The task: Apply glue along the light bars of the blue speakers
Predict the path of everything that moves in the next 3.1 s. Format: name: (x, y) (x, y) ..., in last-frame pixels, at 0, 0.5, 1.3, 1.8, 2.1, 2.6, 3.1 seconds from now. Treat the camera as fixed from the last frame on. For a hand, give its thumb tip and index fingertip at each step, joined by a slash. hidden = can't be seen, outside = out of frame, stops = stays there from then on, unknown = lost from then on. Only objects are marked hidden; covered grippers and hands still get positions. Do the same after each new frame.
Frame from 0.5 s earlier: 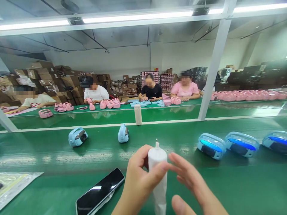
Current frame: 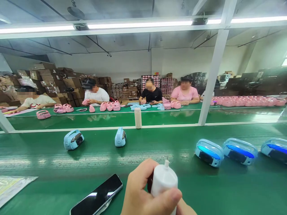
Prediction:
white glue tube: (164, 190) (191, 214) outside outside outside outside outside
left hand: (183, 197)/(166, 191) (156, 196)/(158, 178) unknown

